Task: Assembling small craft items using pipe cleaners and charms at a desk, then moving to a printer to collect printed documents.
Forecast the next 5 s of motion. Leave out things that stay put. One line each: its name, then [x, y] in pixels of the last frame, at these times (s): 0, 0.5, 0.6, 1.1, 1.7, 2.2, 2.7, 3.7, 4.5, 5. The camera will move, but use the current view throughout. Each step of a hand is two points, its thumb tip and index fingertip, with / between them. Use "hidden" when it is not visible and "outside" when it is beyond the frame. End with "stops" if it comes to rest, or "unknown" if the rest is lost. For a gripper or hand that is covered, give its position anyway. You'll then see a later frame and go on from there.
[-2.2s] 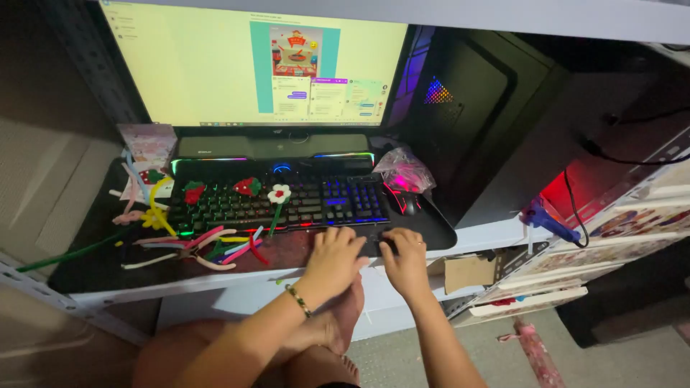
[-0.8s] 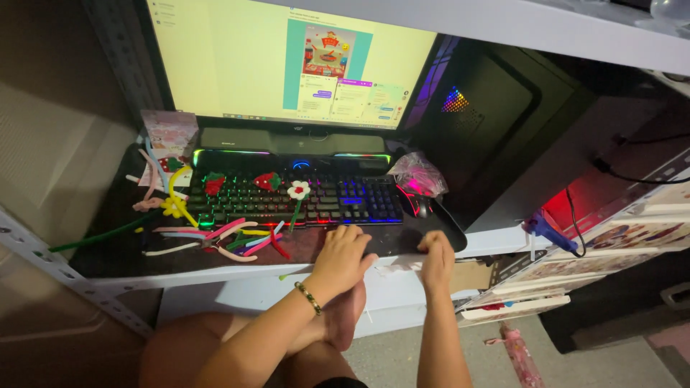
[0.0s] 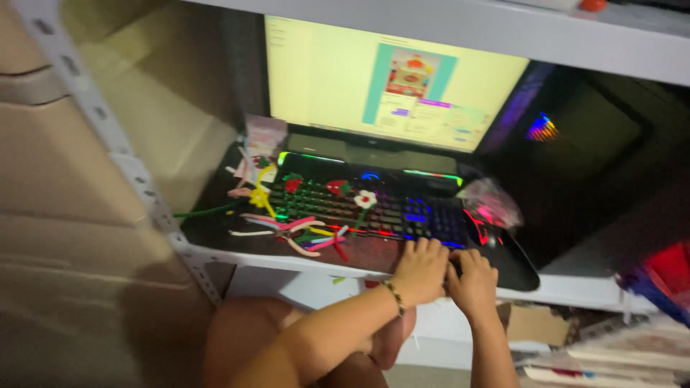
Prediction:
crumpled clear plastic bag: [491, 202] [491, 202] [491, 202] [491, 202] [491, 202] [491, 202] [492, 202] [498, 199] [448, 305] [547, 341]
left hand: [438, 286]/[441, 258] [450, 267]/[448, 256] [447, 268]/[447, 257] [444, 274]/[450, 258] [447, 273]/[449, 260] [441, 277]/[450, 263] [441, 299]/[452, 263] [444, 298]/[453, 263] [450, 310]/[458, 298] [429, 352]/[442, 343]
right hand: [448, 266]/[451, 260] [450, 265]/[455, 259] [449, 266]/[455, 258] [450, 268]/[457, 259] [450, 269]/[455, 263] [448, 270]/[458, 263] [495, 213]/[508, 199] [508, 195]/[510, 193] [456, 323]/[466, 300] [543, 353]/[562, 354]

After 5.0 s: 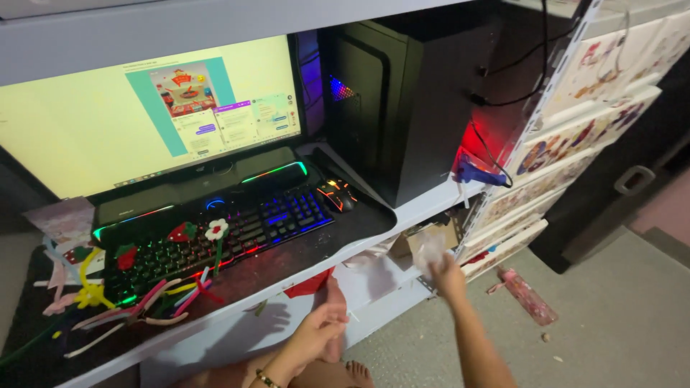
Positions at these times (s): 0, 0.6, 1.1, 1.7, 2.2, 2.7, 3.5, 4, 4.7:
crumpled clear plastic bag: [430, 252] [415, 247] [402, 242] stops
left hand: [338, 328]/[347, 313] [307, 321]/[308, 309] [332, 264]/[309, 242] [326, 273]/[302, 248] [316, 270]/[302, 247] [315, 271]/[305, 249] [313, 268]/[303, 250] [311, 269]/[301, 251] [308, 277]/[300, 261]
right hand: [432, 263]/[445, 254] [387, 204]/[399, 196] [374, 269]/[371, 263] [322, 243]/[325, 240] [320, 236]/[322, 236] [316, 239]/[320, 239] [317, 240]/[322, 238] [321, 237]/[328, 236] [319, 233]/[330, 236]

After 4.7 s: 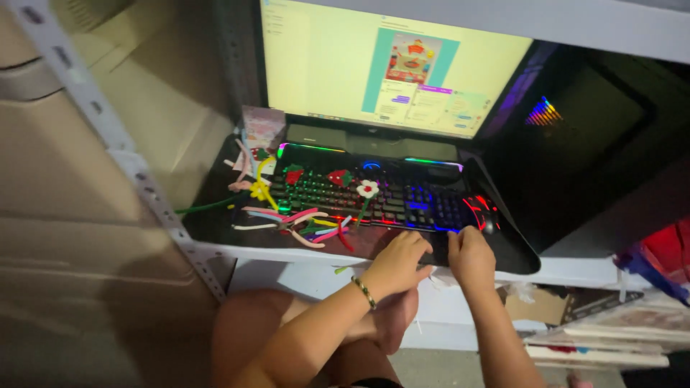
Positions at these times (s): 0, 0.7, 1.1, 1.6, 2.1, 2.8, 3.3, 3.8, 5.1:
pink-handled pliers: [293, 226] [284, 221] [313, 202] [497, 226] [473, 250] [470, 247] stops
left hand: [429, 271]/[429, 253] [413, 265]/[416, 249] [413, 283]/[419, 253] [422, 287]/[424, 250] [447, 234]/[441, 238] [429, 242]/[431, 238] [429, 243]/[429, 238] [435, 240]/[432, 240] [441, 246]/[430, 246]
right hand: [451, 237]/[460, 246] [288, 234]/[291, 228] [317, 206]/[317, 202] [515, 228]/[503, 237] [467, 259]/[479, 250] [464, 251]/[473, 244] [467, 250]/[474, 244] [465, 253]/[473, 247] [471, 255]/[474, 246]

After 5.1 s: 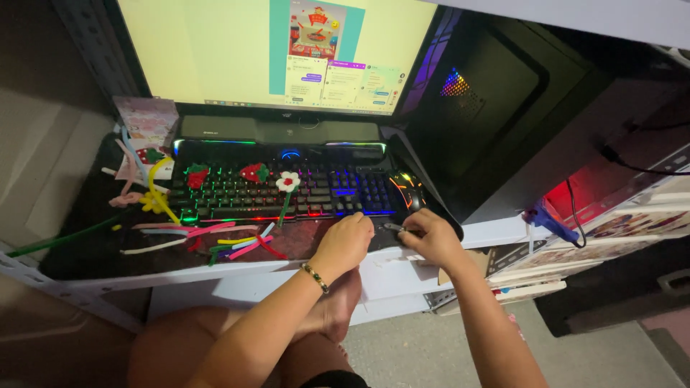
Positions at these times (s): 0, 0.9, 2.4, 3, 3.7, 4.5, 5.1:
left hand: [373, 235]/[363, 237] [372, 235]/[362, 239] [372, 235]/[362, 239] [372, 235]/[363, 239] [375, 232]/[367, 234] [378, 227]/[376, 226] [377, 235]/[369, 232]
right hand: [403, 240]/[405, 229] [396, 236]/[411, 237] [390, 240]/[406, 238] [391, 237]/[412, 239] [404, 237]/[419, 240] [401, 235]/[417, 239] [397, 235]/[413, 240]

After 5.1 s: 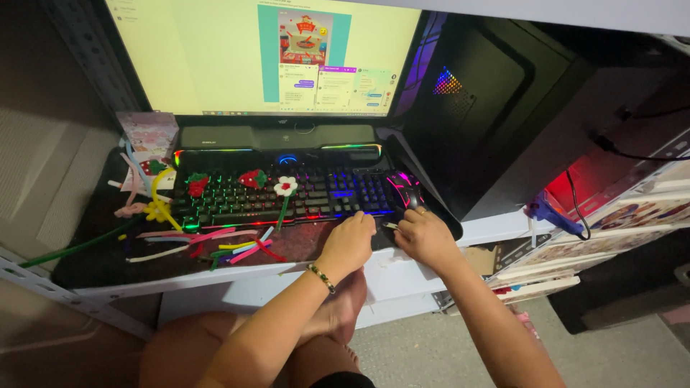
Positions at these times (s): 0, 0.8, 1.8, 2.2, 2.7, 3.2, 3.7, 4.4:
left hand: [374, 234]/[366, 232] [375, 232]/[367, 233] [374, 229]/[366, 233] [376, 228]/[366, 232] [375, 229]/[365, 232] [376, 231]/[367, 232] [376, 230]/[366, 232] [371, 226]/[371, 217]

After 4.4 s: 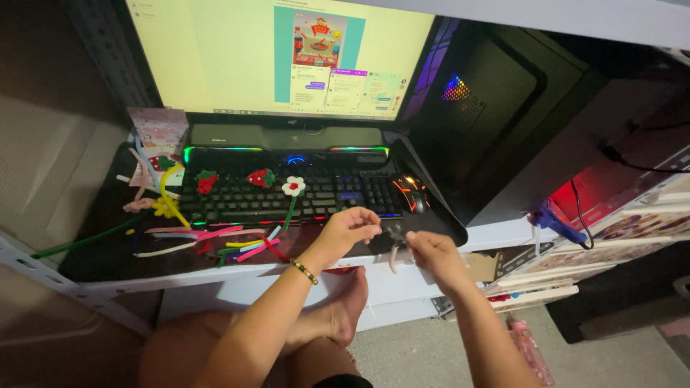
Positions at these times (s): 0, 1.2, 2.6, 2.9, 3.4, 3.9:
pink-handled pliers: [400, 245] [415, 253] [442, 240] [437, 239] [433, 238] [415, 237]
left hand: [379, 230]/[379, 221] [378, 226]/[377, 239] [377, 257]/[380, 248] [382, 267]/[377, 236] [387, 267]/[372, 256] [384, 267]/[378, 240]
right hand: [410, 234]/[416, 255] [439, 236]/[426, 248] [446, 244]/[436, 251] [436, 248]/[431, 255] [432, 248]/[427, 252] [413, 249]/[421, 238]

